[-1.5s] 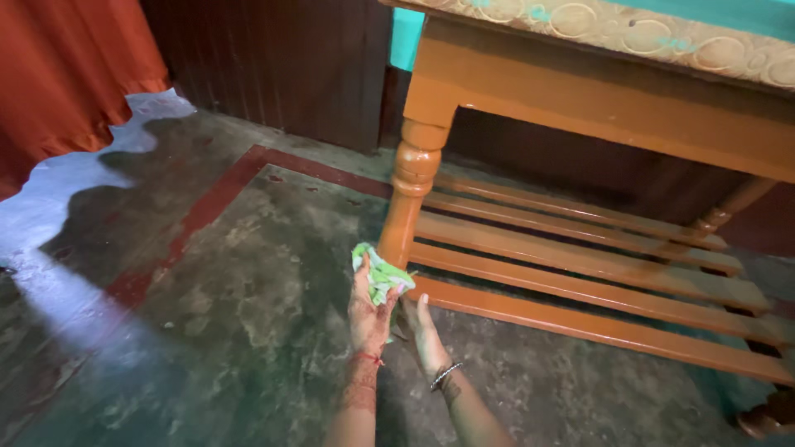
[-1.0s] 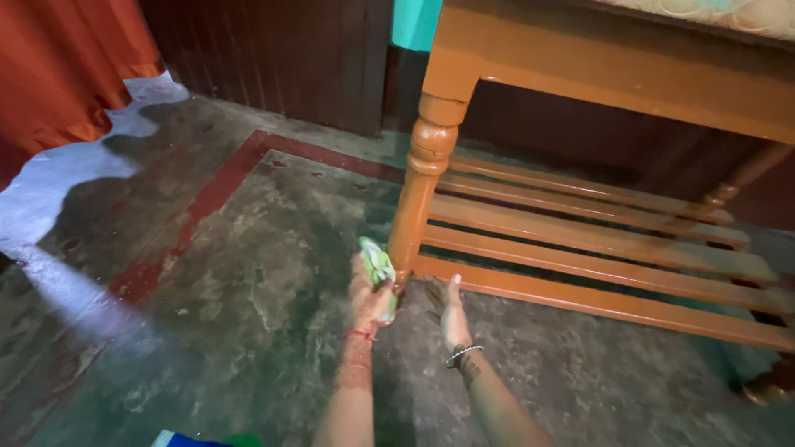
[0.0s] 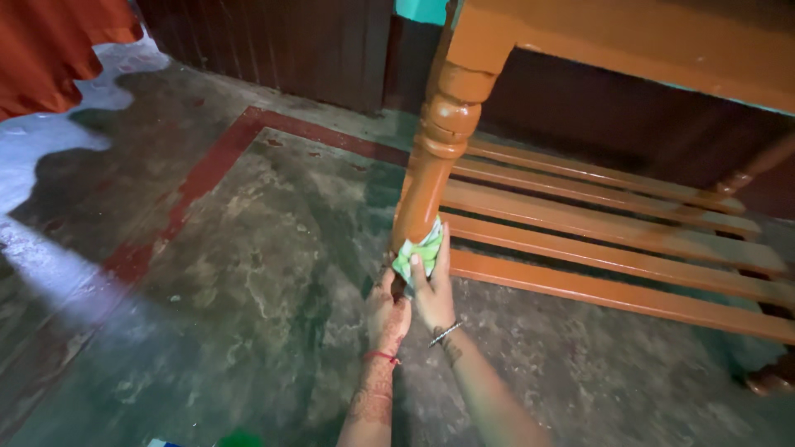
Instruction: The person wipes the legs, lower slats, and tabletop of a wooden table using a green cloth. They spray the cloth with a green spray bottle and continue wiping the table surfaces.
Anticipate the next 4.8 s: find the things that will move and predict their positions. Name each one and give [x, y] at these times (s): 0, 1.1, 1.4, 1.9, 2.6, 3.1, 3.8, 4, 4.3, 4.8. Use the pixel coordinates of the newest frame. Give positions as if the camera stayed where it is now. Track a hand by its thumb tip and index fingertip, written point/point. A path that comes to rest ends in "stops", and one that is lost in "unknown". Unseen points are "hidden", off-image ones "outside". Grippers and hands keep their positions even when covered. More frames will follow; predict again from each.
green and white cloth: [419, 255] [418, 280] [416, 280] [398, 320] [382, 316] [367, 279] [389, 317] [375, 303] [423, 330] [442, 326]
left hand: [398, 286]/[393, 253] [374, 289]/[374, 270] [390, 308]/[367, 267] [410, 324]/[386, 302] [381, 322]/[371, 302] [369, 263]/[373, 267] [388, 308]/[376, 306] [388, 306]/[364, 298] [426, 322]/[403, 310] [415, 318]/[428, 312]
right hand: [414, 257]/[443, 226] [404, 297]/[411, 256] [390, 286]/[422, 265] [420, 308]/[409, 300] [391, 273]/[405, 257] [387, 275]/[401, 252] [384, 269]/[408, 244] [388, 271]/[413, 244] [387, 271]/[409, 243] [436, 338]/[449, 320]

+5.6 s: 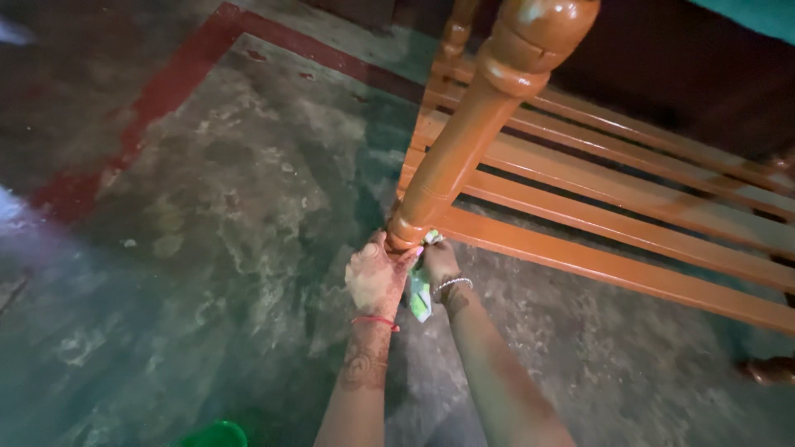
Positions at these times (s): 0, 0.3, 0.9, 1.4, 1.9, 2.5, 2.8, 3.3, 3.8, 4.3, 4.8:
green and white cloth: [420, 283] [416, 273] [346, 307] [438, 291] [424, 313] [402, 342] [399, 312] [384, 298] [395, 303] [476, 315] [694, 322]
left hand: [424, 250]/[390, 241] [418, 252]/[386, 233] [418, 255]/[384, 238] [415, 261]/[379, 242] [412, 262]/[380, 241] [422, 264]/[393, 243] [418, 324]/[400, 298] [388, 291]/[381, 276] [396, 303]/[390, 290] [476, 329]/[456, 292] [711, 325]/[680, 286]
right hand: [426, 242]/[418, 238] [422, 269]/[417, 258] [359, 318]/[409, 267] [403, 256]/[409, 258] [403, 265]/[403, 270] [396, 319]/[400, 313] [445, 296]/[403, 295] [405, 258]/[419, 237] [394, 258]/[409, 243] [503, 309]/[530, 283] [684, 341]/[668, 309]

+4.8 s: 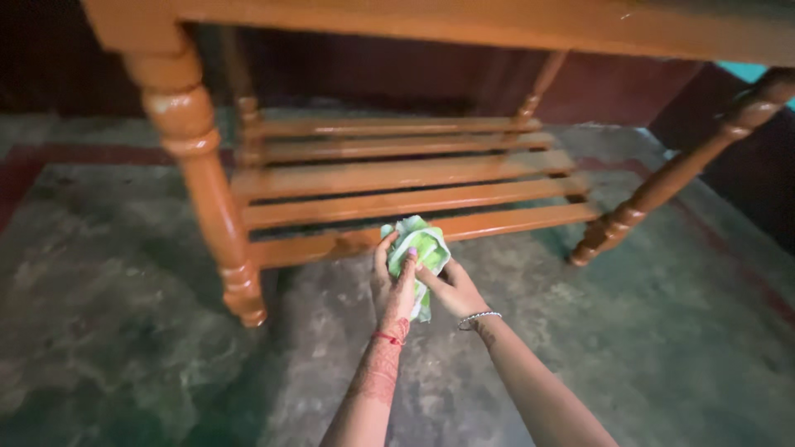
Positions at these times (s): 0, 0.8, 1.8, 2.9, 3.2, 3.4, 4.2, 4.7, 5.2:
green and white cloth: [419, 253] [628, 164] outside [698, 145] outside outside [786, 122] [691, 170] [740, 118]
left hand: [413, 251]/[397, 234] [613, 182]/[623, 140] outside [699, 137]/[687, 111] [777, 134]/outside outside outside/[764, 102] [700, 163]/[667, 141] [753, 109]/[731, 92]
right hand: [418, 268]/[417, 251] [621, 213]/[652, 159] outside outside outside outside outside outside outside

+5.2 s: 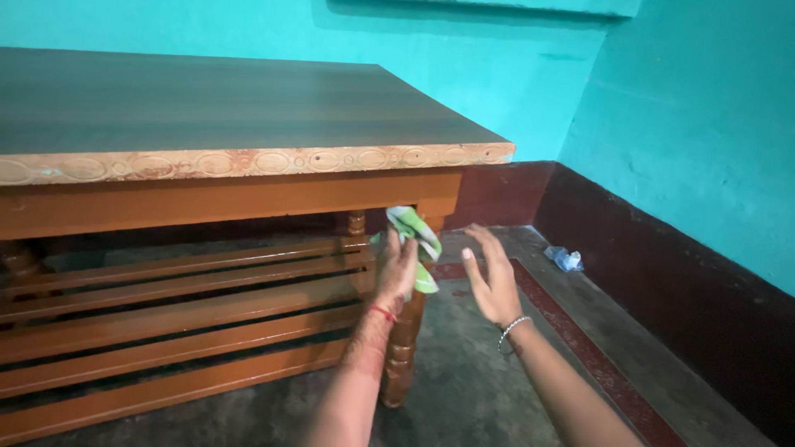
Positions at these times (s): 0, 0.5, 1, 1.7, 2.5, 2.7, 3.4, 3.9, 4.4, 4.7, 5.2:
green and white cloth: [411, 241] [468, 268] [456, 253] [453, 236] [465, 267] [466, 264] [448, 247] [404, 251] [419, 264] [417, 271] [475, 272]
left hand: [413, 232]/[403, 214] [465, 271]/[461, 267] [428, 268]/[415, 244] [419, 254]/[424, 250] [448, 277]/[427, 247] [449, 276]/[427, 245] [410, 291]/[415, 262] [414, 259]/[382, 239] [445, 291]/[429, 254] [444, 290]/[432, 261] [468, 288]/[463, 268]
right hand: [464, 252]/[468, 230] [467, 279]/[484, 252] [483, 199]/[448, 206] [398, 236]/[478, 223] [436, 246]/[439, 215] [436, 244]/[433, 216] [440, 266]/[450, 249] [450, 269]/[464, 256] [429, 288]/[434, 255] [425, 295]/[428, 266] [475, 288]/[484, 266]

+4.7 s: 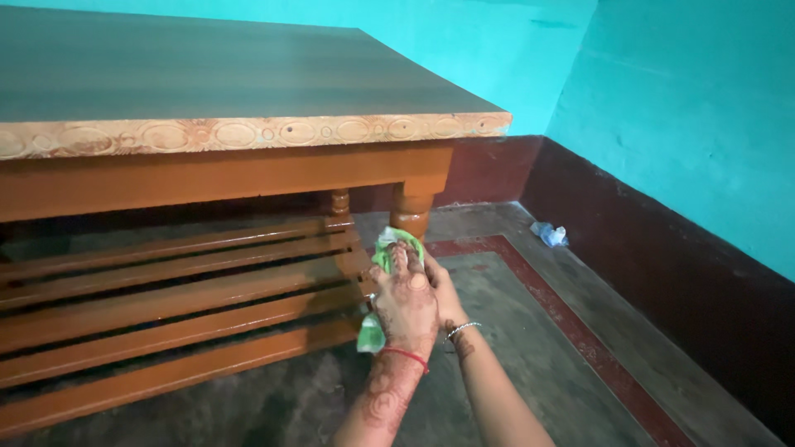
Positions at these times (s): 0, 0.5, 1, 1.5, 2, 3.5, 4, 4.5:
green and white cloth: [394, 255] [456, 255] [425, 236] [427, 261] [417, 290] [394, 288] [381, 281] [380, 315]
left hand: [422, 275]/[410, 243] [448, 271]/[443, 250] [399, 286]/[400, 253] [402, 314]/[397, 268] [395, 329]/[393, 302] [411, 304]/[380, 269] [385, 287]/[375, 255] [387, 333]/[383, 299]
right hand: [404, 280]/[407, 249] [455, 272]/[465, 248] [399, 243]/[438, 193] [395, 260]/[430, 247] [391, 297]/[423, 283] [455, 277]/[420, 265] [443, 282]/[420, 273] [450, 284]/[422, 276]

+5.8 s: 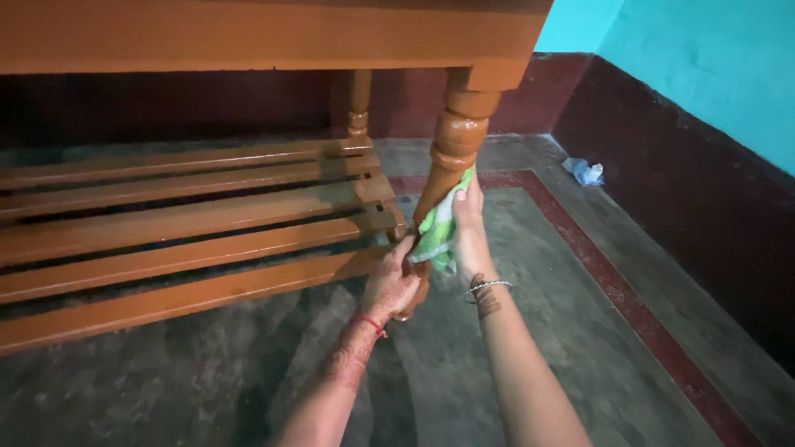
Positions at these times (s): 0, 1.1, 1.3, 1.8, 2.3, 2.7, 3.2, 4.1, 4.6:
green and white cloth: [441, 226] [417, 295] [425, 286] [412, 304] [416, 306] [424, 293] [433, 281] [466, 287] [410, 325]
left hand: [423, 261]/[419, 230] [402, 272]/[410, 226] [386, 282]/[389, 235] [356, 327]/[355, 265] [352, 330]/[358, 264] [349, 329]/[353, 261] [347, 317]/[340, 262] [387, 309]/[368, 255] [392, 315]/[378, 269]
right hand: [464, 191]/[466, 164] [417, 292]/[436, 273] [410, 287]/[452, 271] [391, 277]/[417, 247] [397, 288]/[416, 268] [403, 291]/[426, 291] [397, 306]/[394, 277] [466, 283]/[480, 260] [444, 264]/[406, 266]

